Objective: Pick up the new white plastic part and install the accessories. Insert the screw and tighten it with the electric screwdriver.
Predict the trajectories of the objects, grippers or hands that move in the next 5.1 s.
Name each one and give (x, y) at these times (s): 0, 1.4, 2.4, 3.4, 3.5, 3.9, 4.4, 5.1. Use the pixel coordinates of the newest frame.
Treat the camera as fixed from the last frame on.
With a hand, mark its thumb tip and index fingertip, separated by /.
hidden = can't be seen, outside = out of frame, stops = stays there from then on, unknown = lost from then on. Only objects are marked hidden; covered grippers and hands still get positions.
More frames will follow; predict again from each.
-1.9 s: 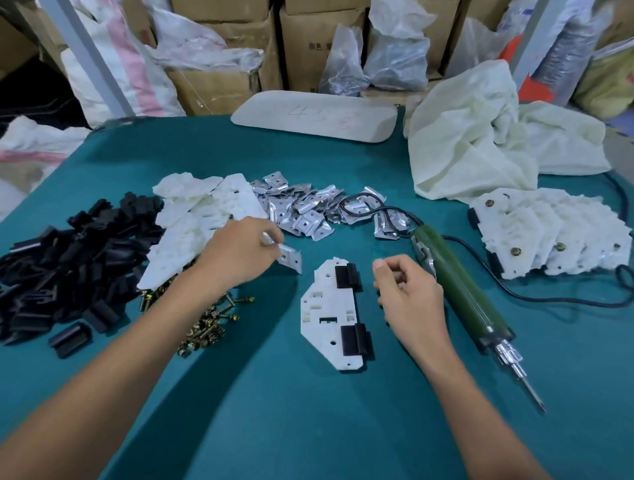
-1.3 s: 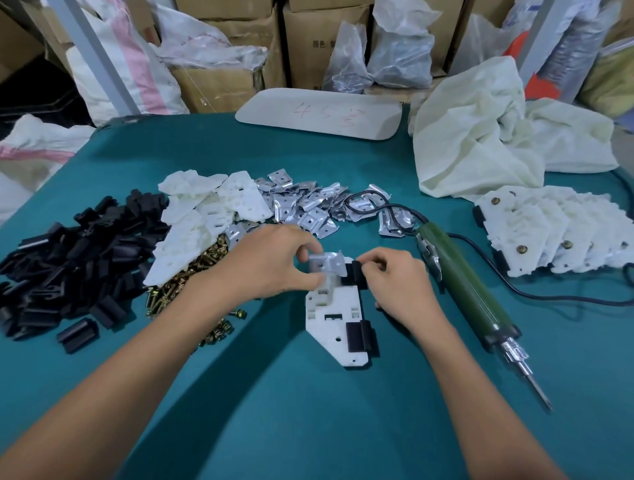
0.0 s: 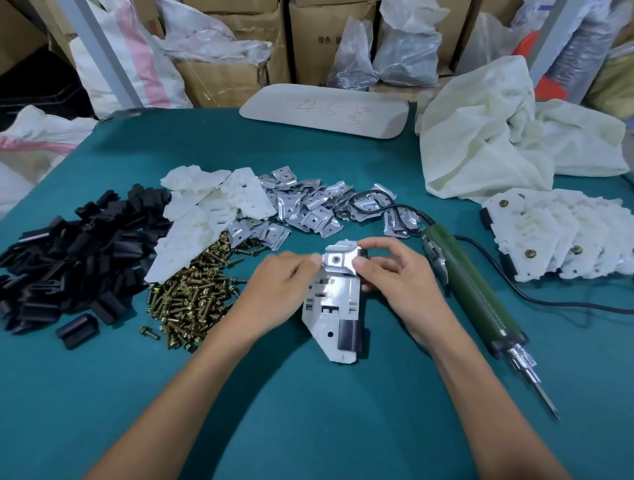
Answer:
white plastic plate with black clips: (334, 305) (336, 304) (336, 307) (331, 295) (331, 290) (334, 293) (334, 311) (291, 324)
silver metal bracket: (341, 260) (340, 266) (337, 267) (346, 236) (349, 231) (355, 229) hidden hidden
silver metal bracket: hidden (322, 311) (340, 324) (349, 314) (350, 313) (351, 316) hidden hidden
left hand: (315, 255)/(308, 284) (313, 327)/(312, 296) (333, 342)/(333, 308) (341, 330)/(333, 278) (340, 332)/(329, 274) (337, 335)/(330, 274) (332, 317)/(321, 299) (236, 249)/(231, 242)
right hand: (356, 259)/(359, 248) (377, 325)/(360, 323) (359, 323)/(368, 315) (363, 316)/(365, 299) (370, 318)/(368, 296) (375, 319)/(367, 294) (390, 295)/(371, 293) (263, 248)/(260, 249)

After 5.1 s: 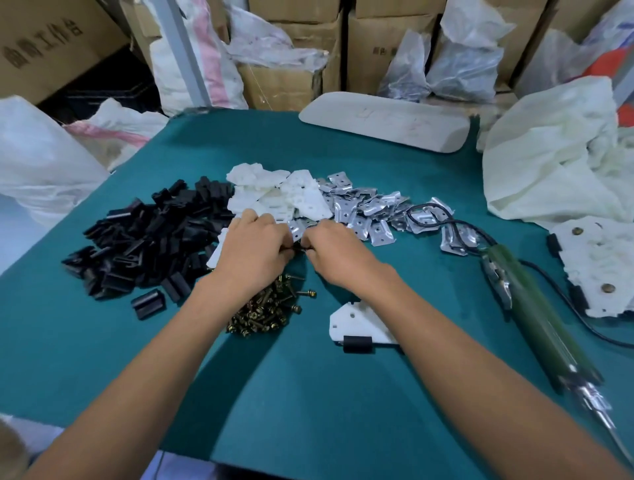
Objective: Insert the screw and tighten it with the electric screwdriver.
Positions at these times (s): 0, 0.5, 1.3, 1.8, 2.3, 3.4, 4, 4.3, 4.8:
white plastic plate with black clips: (369, 325) (369, 325) (417, 333) (405, 332) (403, 334) (407, 334) (397, 331) stops
green electric screwdriver: (543, 325) (543, 325) (543, 325) (543, 325) (543, 325) (601, 256) (540, 192) (530, 197) (521, 199)
left hand: (293, 247)/(288, 239) (334, 306)/(336, 299) (360, 315)/(363, 310) (356, 318)/(363, 297) (352, 317)/(362, 295) (414, 356)/(393, 284) stops
right hand: (318, 248)/(315, 250) (408, 265)/(403, 265) (433, 307)/(424, 304) (425, 315)/(430, 316) (420, 316)/(441, 321) (617, 210)/(568, 228) (472, 207)/(489, 211) (459, 211)/(475, 217) (447, 209)/(465, 217)

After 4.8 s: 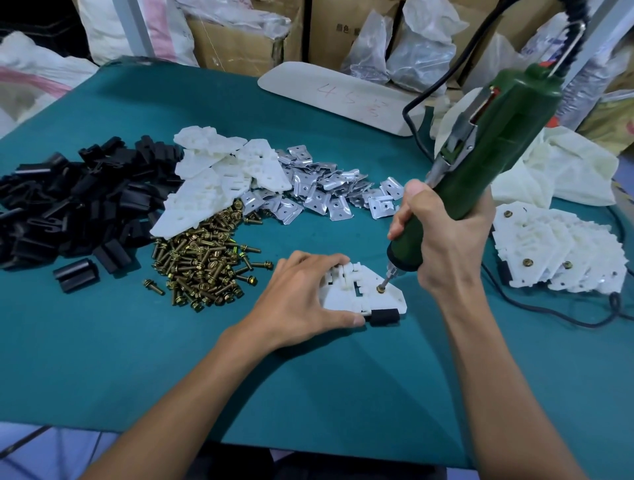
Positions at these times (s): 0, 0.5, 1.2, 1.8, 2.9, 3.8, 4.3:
white plastic plate with black clips: (357, 292) (338, 284) (340, 312) (348, 293) (348, 293) (345, 288) (341, 272)
brass screw: (380, 288) (359, 269) (321, 269) hidden hidden hidden hidden
brass screw: hidden hidden (347, 342) (373, 290) (374, 288) (369, 282) (362, 264)
green electric screwdriver: (475, 168) (559, 165) (590, 177) (553, 171) (490, 169) (477, 155) (463, 208)
left hand: (367, 322)/(351, 257) (335, 279)/(312, 257) (351, 300)/(312, 281) (379, 322)/(350, 266) (369, 305)/(347, 268) (367, 300)/(346, 264) (363, 283)/(343, 249)
right hand: (407, 180)/(422, 190) (554, 135)/(506, 170) (536, 150)/(505, 180) (471, 159)/(474, 181) (420, 181)/(419, 190) (393, 168)/(420, 181) (432, 197)/(444, 199)

